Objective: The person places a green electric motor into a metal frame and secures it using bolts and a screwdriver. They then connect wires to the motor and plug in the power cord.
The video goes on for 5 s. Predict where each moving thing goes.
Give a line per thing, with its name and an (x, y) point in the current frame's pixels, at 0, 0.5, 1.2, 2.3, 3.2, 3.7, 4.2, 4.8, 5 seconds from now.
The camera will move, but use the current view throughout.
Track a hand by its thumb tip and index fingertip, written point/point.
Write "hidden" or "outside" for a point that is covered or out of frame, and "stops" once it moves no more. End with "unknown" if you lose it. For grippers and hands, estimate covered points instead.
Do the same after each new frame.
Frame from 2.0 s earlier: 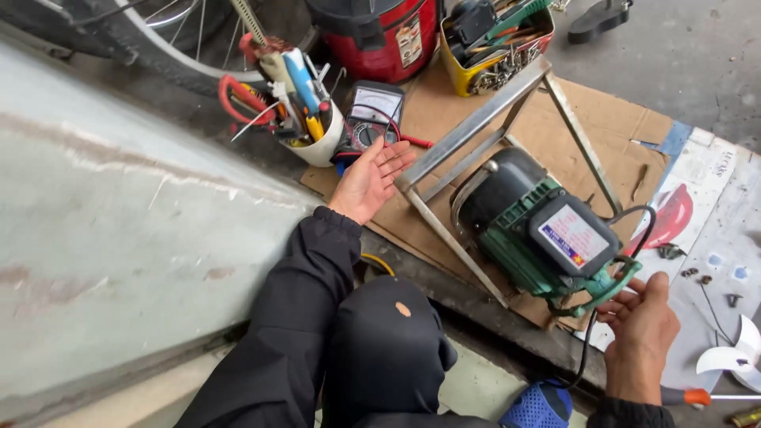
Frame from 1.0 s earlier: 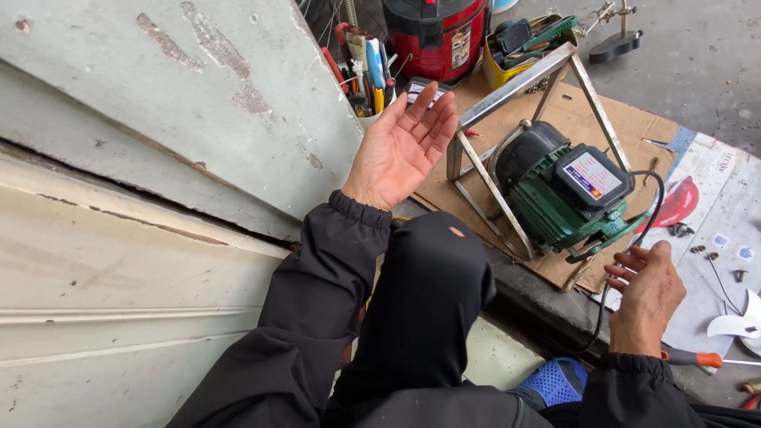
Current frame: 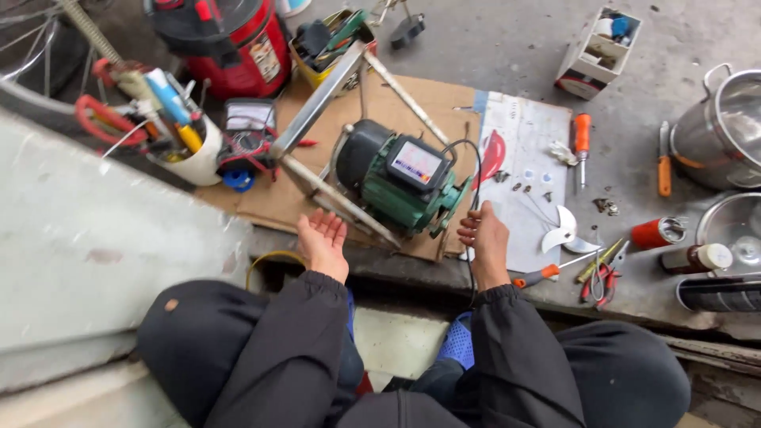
green electric motor in metal frame: (392, 172) (393, 182) (407, 177) (403, 188) (389, 175) (369, 166) (360, 165) (357, 175) (360, 169)
black power cord with plug: (474, 208) (474, 208) (474, 208) (474, 208) (474, 208) (474, 208) (474, 208) (447, 257) (465, 252)
left hand: (299, 213)/(317, 212) (318, 207)/(322, 210) (320, 193)/(343, 185) (303, 166)/(314, 186) (350, 100)/(340, 121) (325, 98)/(318, 118) (303, 103)/(296, 122) (304, 114)/(283, 120) (312, 99)/(279, 71)
right hand: (488, 200)/(469, 214) (480, 176)/(463, 187) (473, 169)/(451, 178) (468, 190)/(465, 214) (464, 188)/(456, 210) (440, 164)/(438, 187) (439, 157)/(433, 187) (453, 302)/(460, 310) (466, 281)/(465, 292)

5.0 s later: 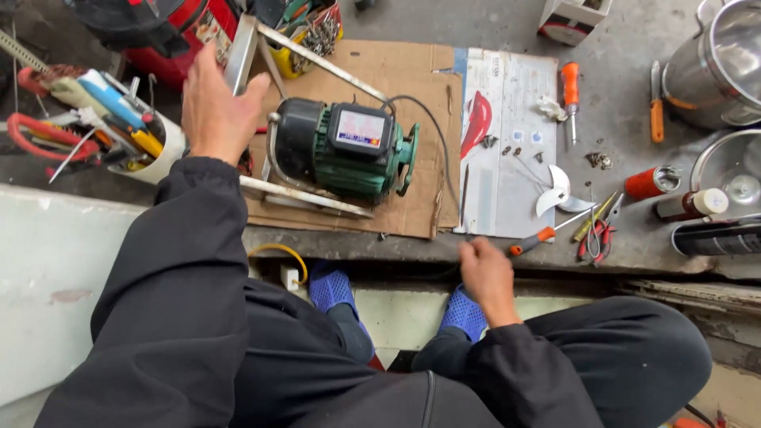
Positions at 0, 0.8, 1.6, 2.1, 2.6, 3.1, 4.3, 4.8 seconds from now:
black power cord with plug: (458, 214) (423, 245) (402, 225) (420, 222) (453, 245) (484, 240) (545, 229) outside
white socket with yellow cable: (290, 278) (290, 278) (290, 278) (290, 278) (288, 275) (287, 272) (254, 294) (283, 295)
left hand: (261, 76)/(218, 51) (340, 262)/(338, 259) (349, 270)/(353, 267) (209, 295)/(198, 239) (290, 280)/(282, 275) (282, 269)/(278, 274) (286, 265)/(289, 268) (295, 329)/(304, 319)
right hand: (462, 244)/(463, 255) (444, 227)/(439, 244) (345, 271)/(348, 269) (315, 266)/(307, 268) (324, 260)/(318, 262) (326, 260)/(318, 260) (371, 260)/(361, 259) (606, 178)/(615, 168)

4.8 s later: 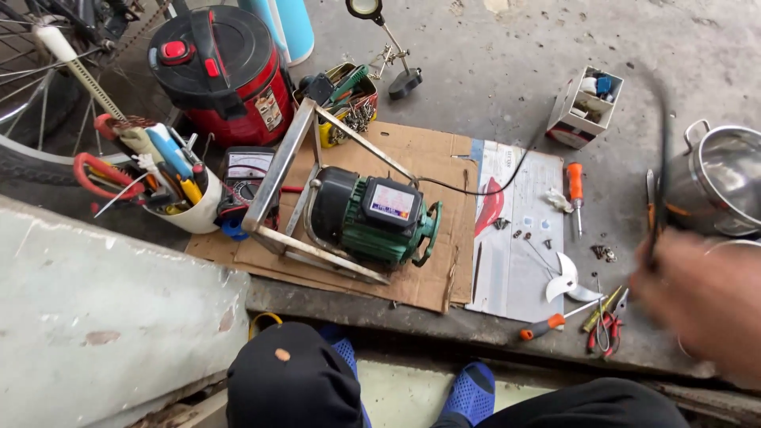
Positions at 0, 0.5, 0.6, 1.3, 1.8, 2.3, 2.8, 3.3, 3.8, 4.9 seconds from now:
green electric motor in metal frame: (363, 214) (363, 214) (363, 214) (361, 220) (365, 222) (371, 222) (375, 226) (381, 222) (388, 221) (417, 216)
black power cord with plug: (648, 83) (456, 118) stops
white socket with yellow cable: (271, 370) (288, 377) stops
left hand: (279, 405)/(291, 394) (235, 391)/(265, 377) (219, 333)/(260, 323) (297, 168)/(295, 166) (304, 169)/(298, 171) (311, 168)/(307, 166) (329, 168)/(328, 168) (350, 167)/(350, 163) (382, 174)/(386, 177) (526, 216)/(528, 218)
right hand: (620, 296)/(627, 287) (519, 103)/(530, 81) (505, 168)/(506, 159) (434, 256)/(444, 250) (438, 258)/(448, 247) (447, 260)/(445, 243) (447, 266)/(448, 251) (447, 261)/(442, 255) (450, 267)/(445, 251) (456, 281)/(446, 285)

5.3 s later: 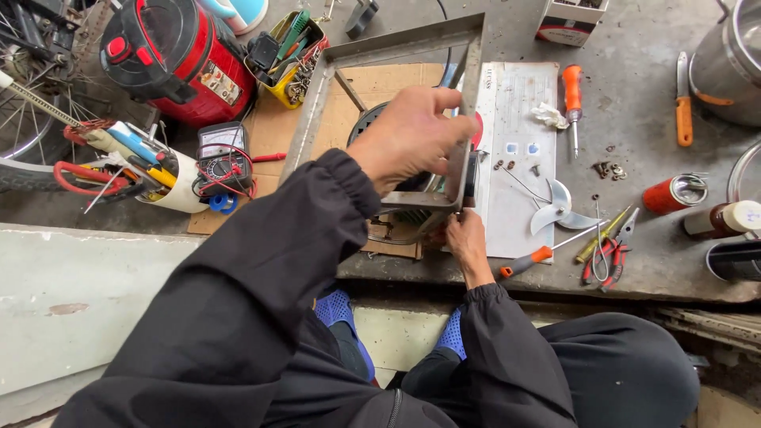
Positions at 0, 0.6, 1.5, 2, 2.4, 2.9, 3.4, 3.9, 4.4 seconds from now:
green electric motor in metal frame: (404, 149) (409, 150) (407, 169) (400, 162) stops
small dark metal nut: (370, 256) (370, 256) (370, 256) (376, 263) (380, 265) (384, 268) (438, 278) (564, 201) (571, 199)
left hand: (477, 124)/(457, 103) (494, 131)/(483, 117) (252, 248)/(274, 255) (373, 268)/(367, 258) (372, 274)/(372, 262) (366, 271)/(378, 275) (425, 279)/(438, 290) (435, 277)/(446, 282) (448, 283)/(458, 279)
right hand: (451, 216)/(450, 220) (590, 212)/(572, 226) (487, 228)/(472, 197) (451, 284)/(447, 271) (392, 288)/(386, 308) (401, 280)/(390, 288) (431, 291)/(434, 280) (559, 206)/(577, 193) (565, 204)/(584, 194)

